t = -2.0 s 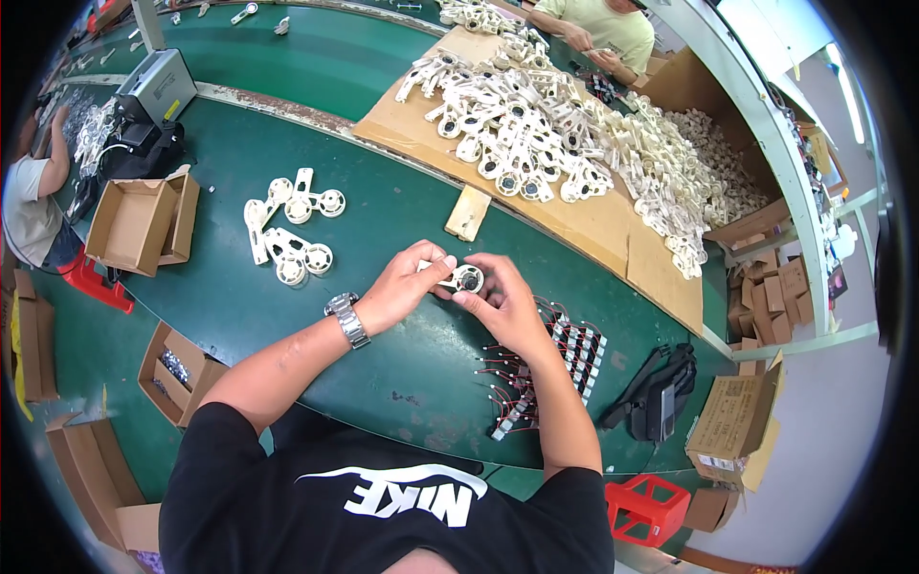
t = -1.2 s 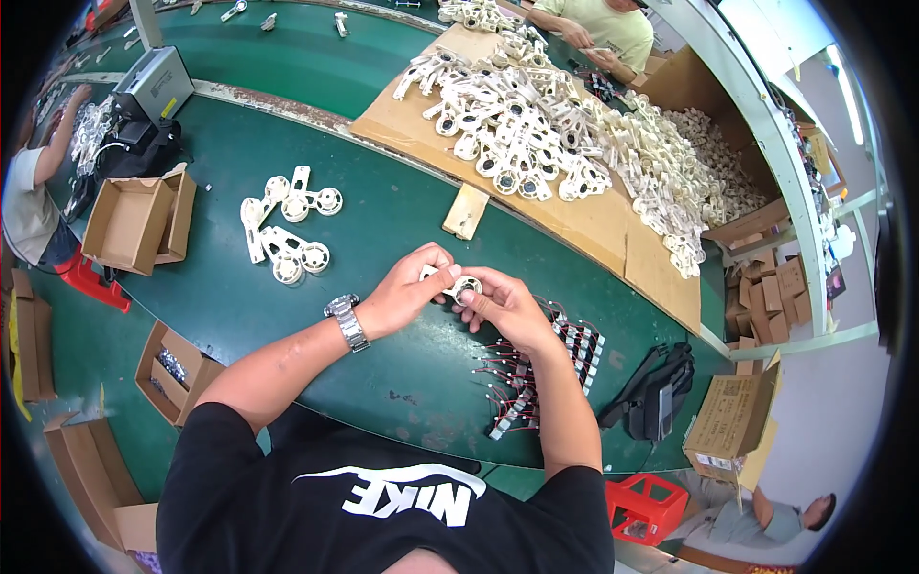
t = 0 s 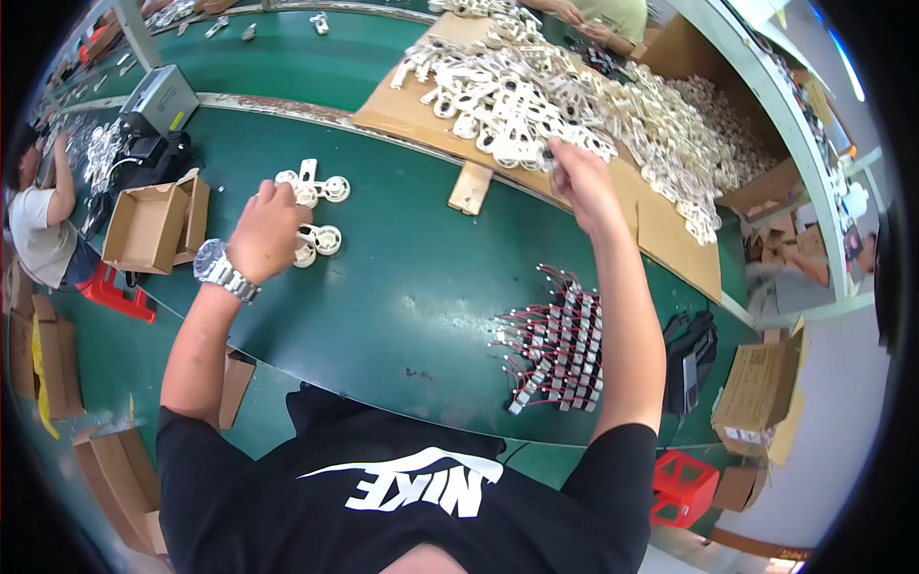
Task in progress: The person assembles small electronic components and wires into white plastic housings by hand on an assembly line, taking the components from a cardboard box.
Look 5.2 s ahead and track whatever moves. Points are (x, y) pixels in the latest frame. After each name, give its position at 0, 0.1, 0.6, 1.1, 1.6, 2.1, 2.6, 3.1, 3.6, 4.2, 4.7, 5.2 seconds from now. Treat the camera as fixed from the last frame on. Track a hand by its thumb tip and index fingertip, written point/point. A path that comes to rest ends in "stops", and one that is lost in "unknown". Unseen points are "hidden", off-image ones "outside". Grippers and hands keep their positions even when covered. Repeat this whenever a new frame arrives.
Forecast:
white plastic housing: (316, 237) (321, 222) (442, 213) (480, 239) (476, 233) (474, 237) (476, 239) (477, 239) (481, 248) stops
small motor with red and black wires: hidden hidden (579, 286) (593, 265) (557, 266) (545, 267) (550, 244) (512, 253) (503, 249) (491, 259) stops
left hand: (296, 242)/(307, 221) (297, 237)/(304, 215) (427, 228)/(426, 202) (463, 252)/(468, 230) (461, 248)/(466, 224) (457, 251)/(465, 228) (459, 253)/(466, 225) (460, 253)/(468, 226) (461, 260)/(472, 235) (465, 269)/(474, 245) stops
right hand: (550, 147)/(543, 160) (548, 137)/(550, 129) (580, 292)/(577, 282) (592, 265)/(591, 256) (563, 230)/(558, 221) (540, 280)/(544, 261) (541, 254)/(549, 239) (506, 263)/(511, 245) (495, 258)/(500, 249) (494, 266)/(495, 251) stops

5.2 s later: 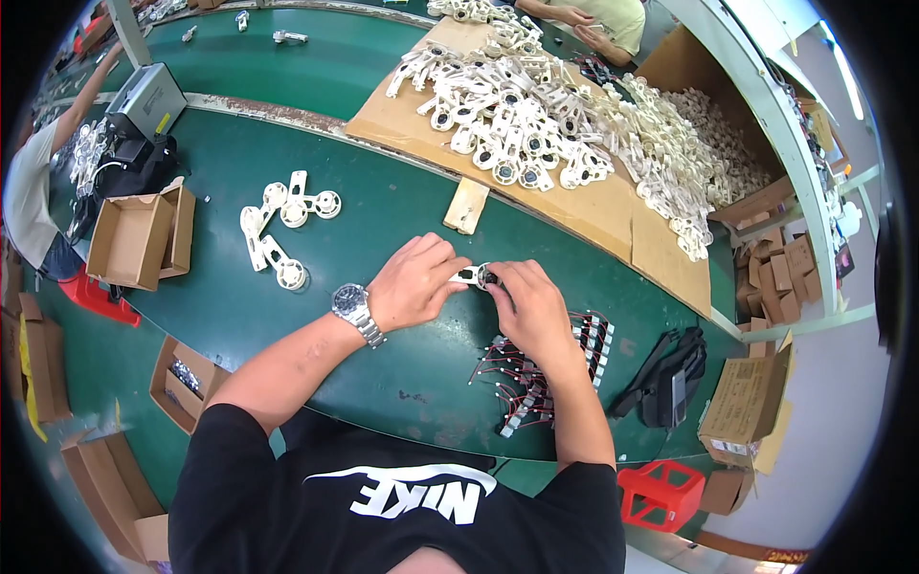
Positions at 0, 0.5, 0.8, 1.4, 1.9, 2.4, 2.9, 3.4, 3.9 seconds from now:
white plastic housing: (474, 276) (478, 276) (481, 284) (484, 280) (481, 278) (496, 251) hidden hidden hidden
small motor with red and black wires: (488, 277) (491, 277) (494, 285) (495, 281) (493, 279) (514, 255) hidden hidden hidden
white plastic housing: (317, 204) (317, 204) (317, 204) (317, 204) (317, 204) (317, 204) (318, 164) (335, 151) (371, 182)
left hand: (459, 287)/(468, 265) (459, 285)/(470, 264) (460, 290)/(474, 269) (462, 289)/(473, 269) (464, 291)/(475, 270) (410, 231)/(408, 199) (310, 177)/(309, 159) (328, 170)/(331, 149) (355, 188)/(371, 174)
right hand: (492, 289)/(491, 273) (491, 283)/(498, 259) (491, 289)/(479, 272) (491, 286)/(486, 267) (485, 286)/(481, 274) (507, 252)/(505, 248) (545, 250)/(540, 234) (560, 317)/(562, 303) (553, 311)/(566, 307)

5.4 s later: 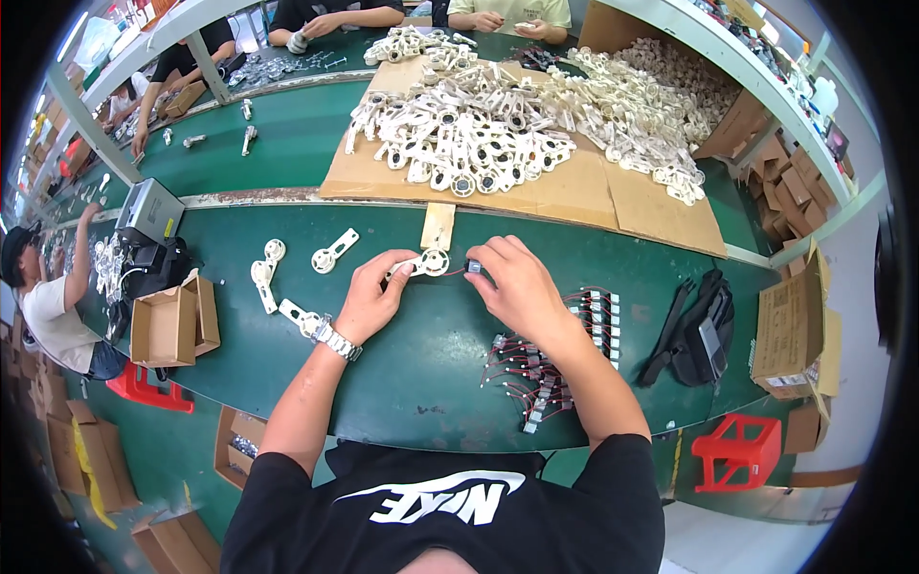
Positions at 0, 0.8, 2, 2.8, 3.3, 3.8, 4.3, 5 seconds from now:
white plastic housing: (422, 264) (431, 272) (426, 274) (442, 287) stops
small motor with red and black wires: (472, 267) (449, 270) (446, 271) (460, 286) stops
left hand: (410, 266)/(414, 257) (426, 279)/(428, 252) (424, 280)/(422, 247) (432, 291)/(437, 260) (430, 282)/(433, 253) (436, 292)/(438, 260) stops
right hand: (476, 278)/(474, 259) (454, 281)/(451, 264) (453, 287)/(450, 273) (457, 290)/(445, 274) (457, 291)/(452, 270) (457, 293)/(449, 279) (458, 292)/(451, 276) (457, 293)/(456, 270)

